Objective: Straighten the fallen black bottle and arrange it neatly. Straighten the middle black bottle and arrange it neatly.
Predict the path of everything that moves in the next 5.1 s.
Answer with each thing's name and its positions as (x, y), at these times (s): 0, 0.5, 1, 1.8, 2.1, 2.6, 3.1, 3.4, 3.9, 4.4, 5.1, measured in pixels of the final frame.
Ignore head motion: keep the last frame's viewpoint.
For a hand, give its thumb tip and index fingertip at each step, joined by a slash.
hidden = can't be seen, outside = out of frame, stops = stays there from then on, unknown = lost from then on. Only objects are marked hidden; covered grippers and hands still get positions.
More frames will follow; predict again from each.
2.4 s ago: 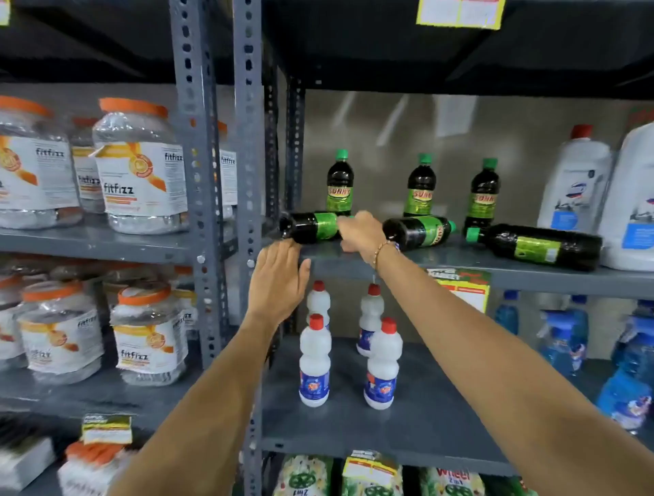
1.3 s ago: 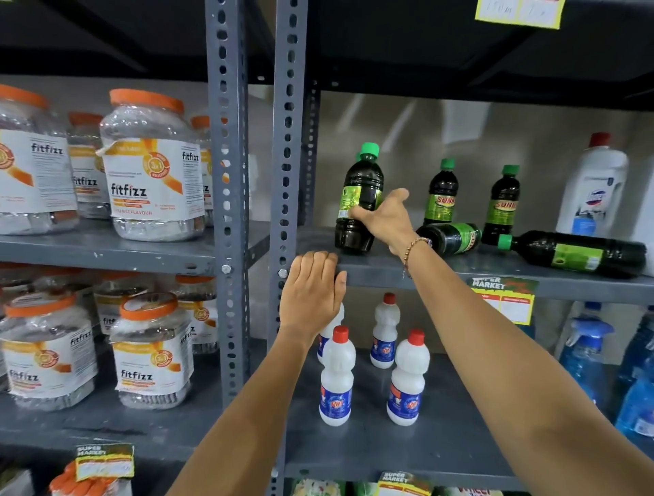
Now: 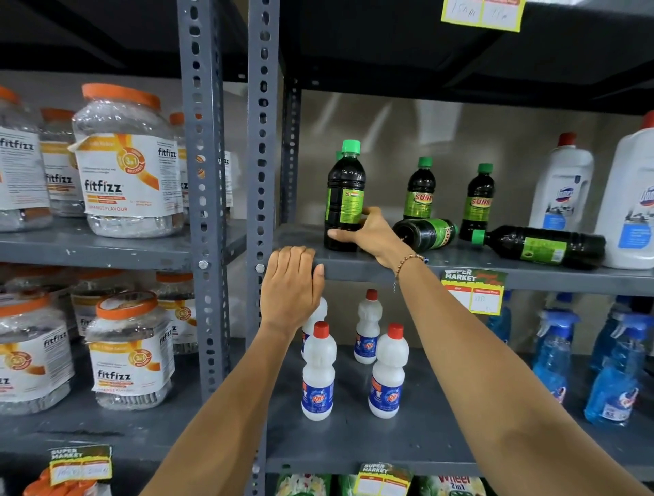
black Sunny bottle with green cap: (426, 234) (426, 234) (426, 234) (426, 234) (426, 234) (426, 234) (426, 234) (426, 234) (426, 234) (415, 237) (446, 244)
left hand: (317, 260)/(304, 255) (316, 260)/(305, 253) (316, 262)/(305, 254) (319, 260)/(307, 256) (326, 247)/(308, 254) (343, 233)/(340, 222) (348, 235)/(337, 220) (348, 236)/(330, 218) (342, 220)/(318, 209) (424, 259)/(406, 256) (419, 263)/(399, 262)
right hand: (328, 235)/(354, 216) (332, 238)/(343, 220) (326, 240)/(346, 222) (322, 241)/(343, 226) (329, 239)/(349, 221) (354, 237)/(357, 225) (359, 239)/(359, 227) (360, 239)/(361, 225) (377, 218)/(376, 215) (397, 210)/(446, 219) (430, 236)/(444, 230)

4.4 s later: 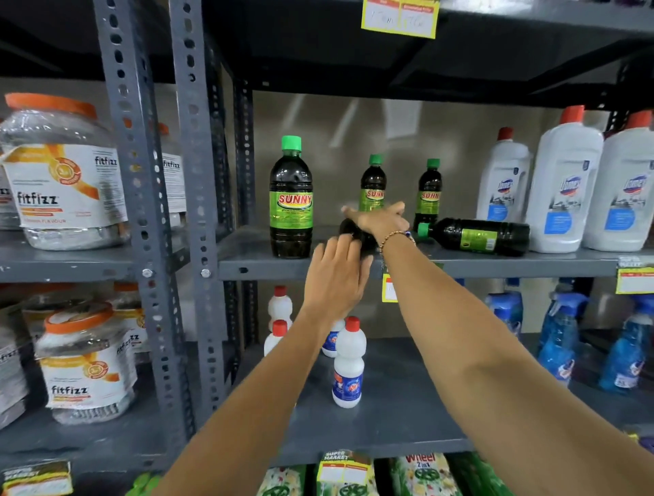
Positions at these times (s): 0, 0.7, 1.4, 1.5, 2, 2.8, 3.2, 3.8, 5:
black Sunny bottle with green cap: (363, 233) (393, 238) (388, 197) (385, 198) (386, 200) stops
left hand: (364, 255)/(350, 253) (362, 259)/(345, 258) (359, 257)/(345, 262) (359, 257)/(345, 262) (360, 258)/(346, 261) (360, 259)/(347, 259) (360, 259)/(346, 260) (362, 258)/(347, 260) (390, 239)/(380, 223)
right hand: (342, 209)/(391, 215) (375, 232)/(390, 225) (377, 210)/(397, 209) (374, 218)/(394, 207) (378, 235)/(398, 214) (371, 243)/(396, 221) (375, 245)/(396, 222) (372, 243)/(403, 220) (402, 239)/(399, 226)

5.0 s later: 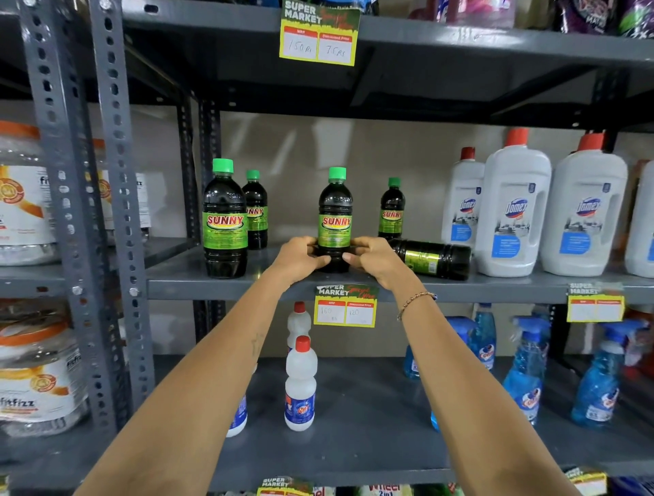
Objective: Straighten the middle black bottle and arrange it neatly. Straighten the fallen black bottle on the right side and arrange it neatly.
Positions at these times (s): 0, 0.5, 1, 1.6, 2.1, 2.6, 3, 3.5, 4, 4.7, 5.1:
black Sunny bottle with green cap: (424, 260) (424, 260) (424, 260) (424, 260) (424, 260) (422, 254) (427, 223) (417, 224) stops
left hand: (329, 260)/(324, 243) (331, 267)/(319, 248) (329, 266)/(317, 248) (326, 265)/(318, 251) (395, 267)/(391, 273) (404, 279)/(389, 286) stops
right hand: (344, 260)/(347, 246) (349, 266)/(349, 250) (348, 265)/(348, 249) (349, 265)/(348, 248) (408, 238)/(408, 232) (411, 265)/(431, 249) (412, 229)/(428, 233) (402, 257)/(424, 235) (399, 260)/(418, 240) stops

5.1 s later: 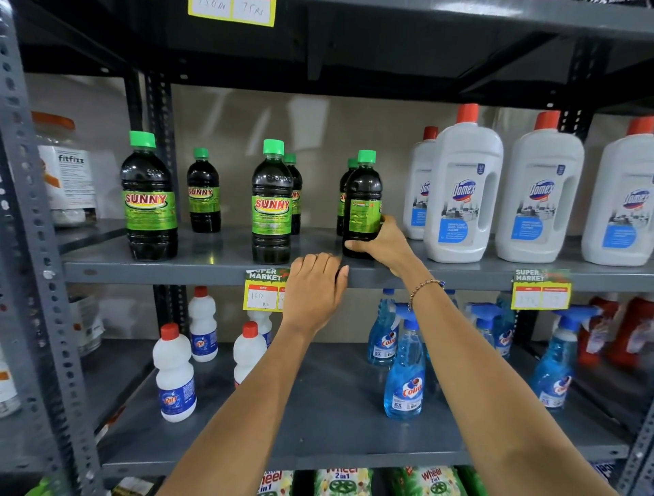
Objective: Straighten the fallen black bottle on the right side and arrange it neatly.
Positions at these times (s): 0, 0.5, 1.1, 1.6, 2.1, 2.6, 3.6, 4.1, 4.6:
left hand: (340, 265)/(331, 266) (340, 265)/(331, 268) (340, 265)/(331, 268) (343, 266)/(333, 268) (363, 239)/(343, 228) (355, 246)/(343, 230) (361, 253)/(348, 235) (270, 211)/(265, 219) (267, 243)/(258, 231)
right hand: (344, 247)/(367, 223) (345, 250)/(365, 228) (344, 247)/(368, 228) (342, 249)/(369, 228) (379, 243)/(380, 232) (377, 243)/(374, 235) (380, 249)/(379, 236) (294, 231)/(301, 225) (281, 243)/(287, 228)

